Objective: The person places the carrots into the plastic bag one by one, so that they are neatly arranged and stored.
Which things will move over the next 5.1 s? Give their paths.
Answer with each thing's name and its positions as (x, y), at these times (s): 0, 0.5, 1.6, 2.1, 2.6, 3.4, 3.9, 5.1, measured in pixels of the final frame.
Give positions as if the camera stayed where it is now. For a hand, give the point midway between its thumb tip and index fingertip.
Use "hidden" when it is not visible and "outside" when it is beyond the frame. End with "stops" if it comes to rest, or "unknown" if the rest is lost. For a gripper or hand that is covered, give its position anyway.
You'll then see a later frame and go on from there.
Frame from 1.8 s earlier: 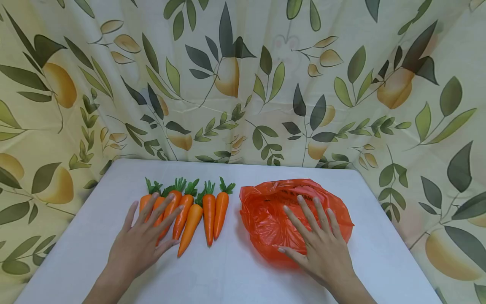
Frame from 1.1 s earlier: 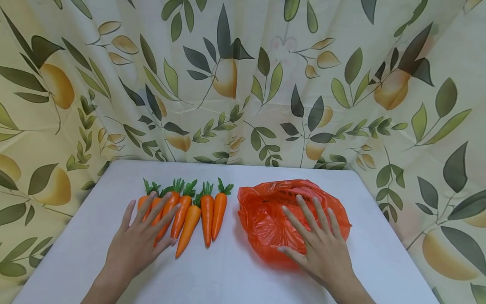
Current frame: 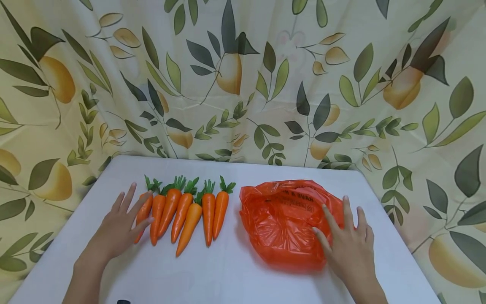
orange carrot with green leaves: (143, 215) (143, 215) (141, 214) (141, 210) (152, 200) (180, 191) (205, 192) (266, 205)
left hand: (162, 206) (162, 202) (160, 203) (157, 197) (165, 187) (192, 182) (217, 180) (277, 195)
right hand: (328, 219) (334, 220) (338, 221) (336, 220) (333, 219) (335, 222) (332, 224) (329, 226)

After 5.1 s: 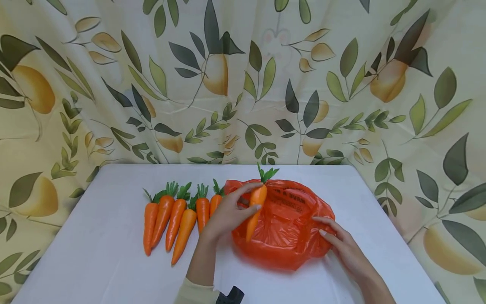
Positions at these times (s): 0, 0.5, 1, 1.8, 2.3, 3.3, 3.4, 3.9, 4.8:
orange carrot with green leaves: (256, 209) (276, 219) (291, 227) (289, 234) (289, 232) (291, 229) (291, 229) (287, 228) (287, 226)
left hand: (270, 195) (292, 206) (307, 219) (306, 223) (306, 223) (305, 223) (305, 223) (300, 220) (266, 203)

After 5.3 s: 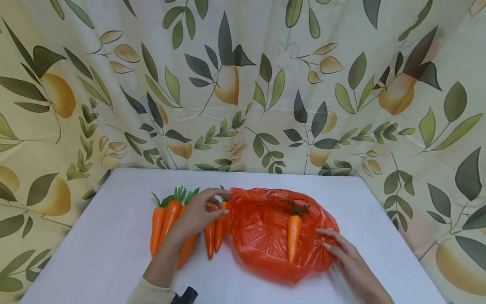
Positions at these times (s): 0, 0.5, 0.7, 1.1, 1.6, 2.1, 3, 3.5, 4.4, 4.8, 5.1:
orange carrot with green leaves: (157, 229) (157, 229) (157, 229) (157, 229) (157, 229) (157, 231) (154, 227) (156, 219) (178, 209) (193, 207) (207, 206)
left hand: (237, 203) (197, 205) (184, 205) (169, 210) (170, 217) (175, 219) (171, 215) (172, 206) (192, 196) (206, 193) (219, 193)

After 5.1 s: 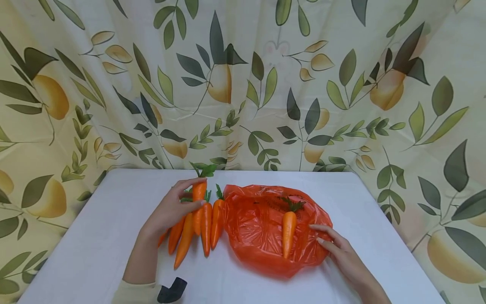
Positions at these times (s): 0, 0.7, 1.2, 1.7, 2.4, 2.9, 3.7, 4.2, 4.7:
orange carrot with green leaves: (199, 203) (222, 209) (241, 215) (261, 224) (276, 233) stops
left hand: (214, 191) (239, 195) (259, 204) (279, 214) (294, 223) (294, 221) (293, 223) stops

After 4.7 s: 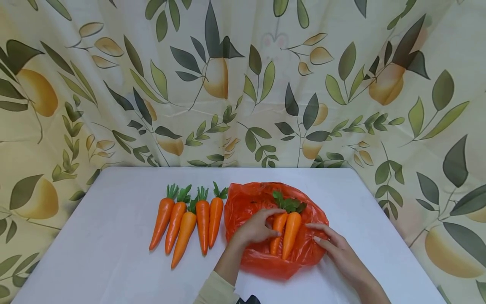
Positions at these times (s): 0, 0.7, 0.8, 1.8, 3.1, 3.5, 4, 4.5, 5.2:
left hand: (291, 223) (285, 213) (283, 211) (235, 199) (173, 205) (175, 203) (180, 209) (181, 213) (175, 210)

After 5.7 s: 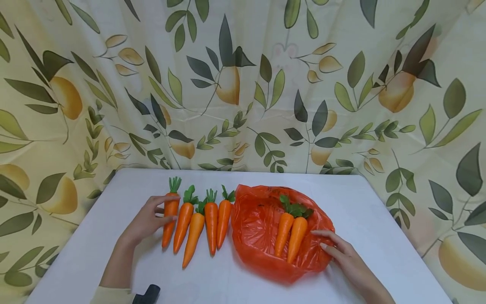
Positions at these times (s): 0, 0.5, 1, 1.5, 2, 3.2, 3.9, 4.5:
orange carrot with short green stalks: (169, 216) (174, 211) (183, 205) (193, 202) (207, 198) (245, 205) (265, 210) (274, 221)
left hand: (187, 207) (191, 203) (200, 197) (210, 195) (224, 191) (261, 196) (280, 201) (289, 213)

